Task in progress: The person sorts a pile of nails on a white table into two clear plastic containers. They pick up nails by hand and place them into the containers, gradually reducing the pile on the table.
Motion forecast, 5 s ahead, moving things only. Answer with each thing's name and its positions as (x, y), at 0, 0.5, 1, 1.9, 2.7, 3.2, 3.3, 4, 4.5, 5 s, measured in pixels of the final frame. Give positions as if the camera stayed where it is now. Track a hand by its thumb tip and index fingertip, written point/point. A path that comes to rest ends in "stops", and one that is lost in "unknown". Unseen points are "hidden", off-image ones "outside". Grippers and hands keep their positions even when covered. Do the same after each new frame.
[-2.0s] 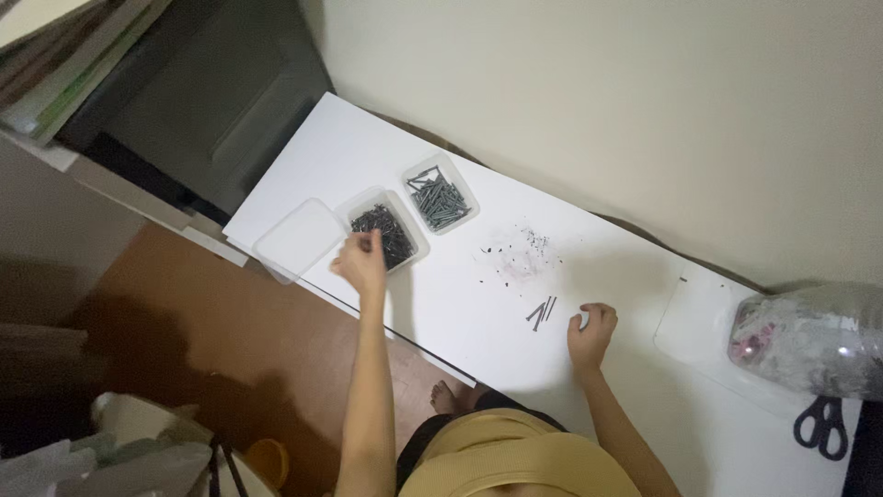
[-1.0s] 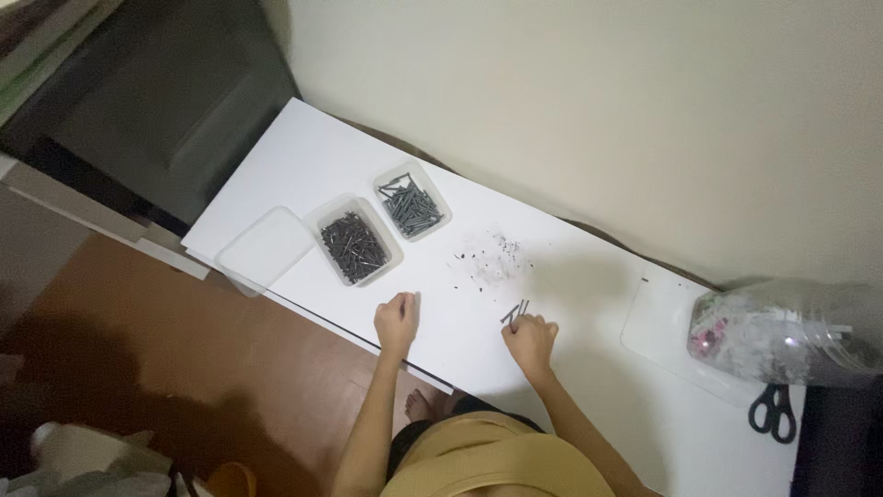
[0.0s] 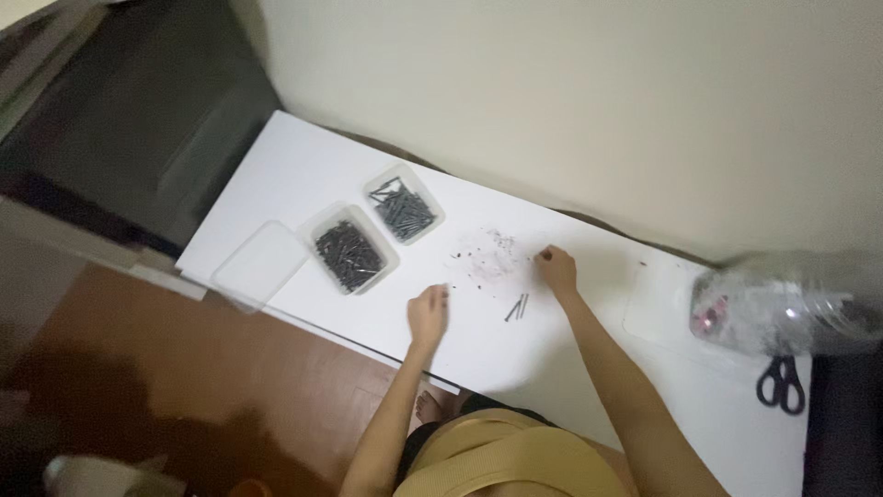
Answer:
left hand: (443, 287)/(443, 292) (526, 299)/(518, 297) (527, 290)/(517, 290) (380, 290)/(386, 297) (379, 300)/(386, 306) (389, 296)/(395, 300) (419, 294)/(417, 296) (556, 322)/(553, 317) (528, 308)/(523, 308) (357, 251)/(354, 253)
right hand: (534, 254)/(540, 255) (541, 284)/(549, 284) (542, 284)/(549, 285) (515, 323)/(514, 315) (425, 201)/(428, 190) (566, 271)/(569, 269) (574, 293)/(575, 292) (583, 299)/(584, 295) (576, 291)/(577, 287) (507, 282)/(508, 277)

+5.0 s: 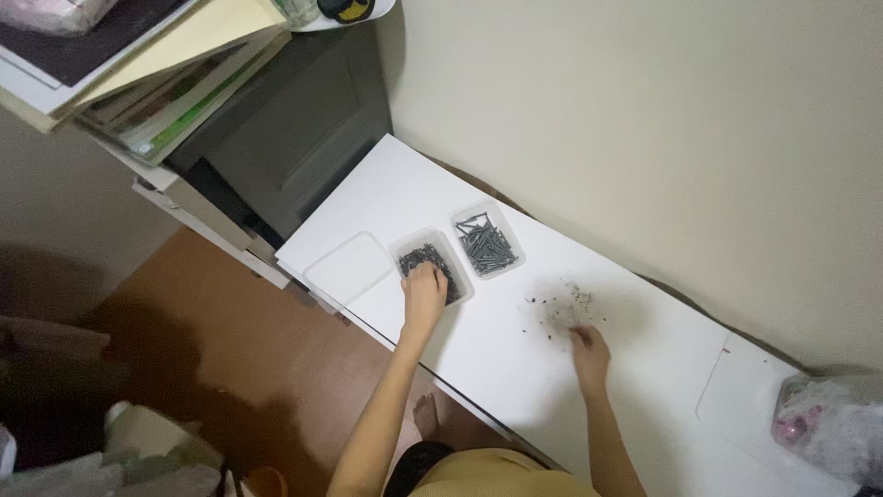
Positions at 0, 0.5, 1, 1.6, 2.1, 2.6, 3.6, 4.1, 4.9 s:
clear container of gray nails: (486, 240) (486, 240) (487, 239) (498, 249) (438, 259) (427, 272) (429, 266) (432, 271) (426, 262)
left hand: (441, 271)/(436, 272) (395, 285)/(386, 282) (420, 303)/(404, 288) (423, 279)/(416, 269) (426, 289)/(410, 271) (426, 304)/(404, 286) (383, 224)/(388, 225) (410, 231)/(414, 233) (338, 252)/(334, 250)
right hand: (574, 333)/(575, 327) (516, 294)/(522, 292) (512, 239)/(520, 241) (526, 258)/(525, 262) (472, 262)/(477, 268) (454, 274)/(464, 275) (477, 297)/(472, 294) (468, 298)/(474, 296) (458, 264)/(458, 265)

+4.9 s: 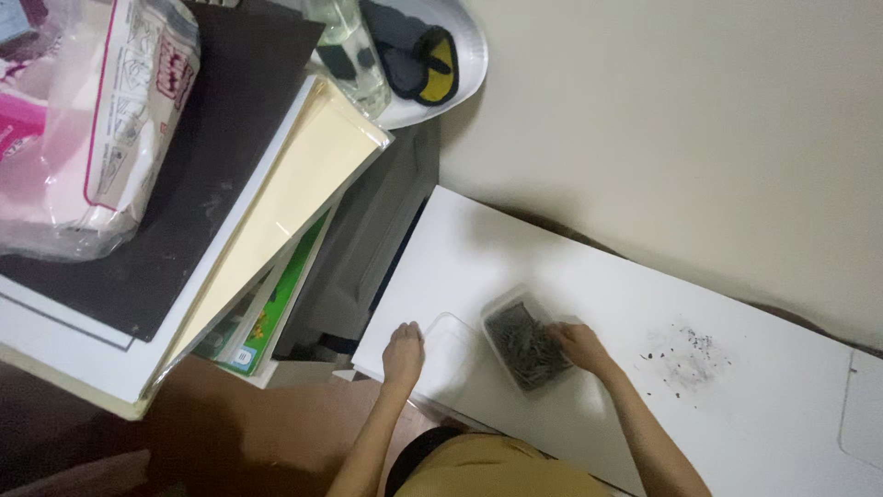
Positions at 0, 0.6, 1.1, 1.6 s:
clear container of gray nails: (526, 341) (477, 239) stops
clear container of black nails: (524, 347) (476, 245) (477, 243) hidden
clear plastic lid: (439, 359) (435, 353) (406, 358) (469, 255)
left hand: (420, 337)/(415, 334) (412, 346)/(398, 332) (382, 371)/(379, 375) (435, 258)/(434, 251)
right hand: (551, 330)/(547, 327) (500, 238)/(502, 241) (500, 317)/(491, 327) (505, 247)/(513, 232)

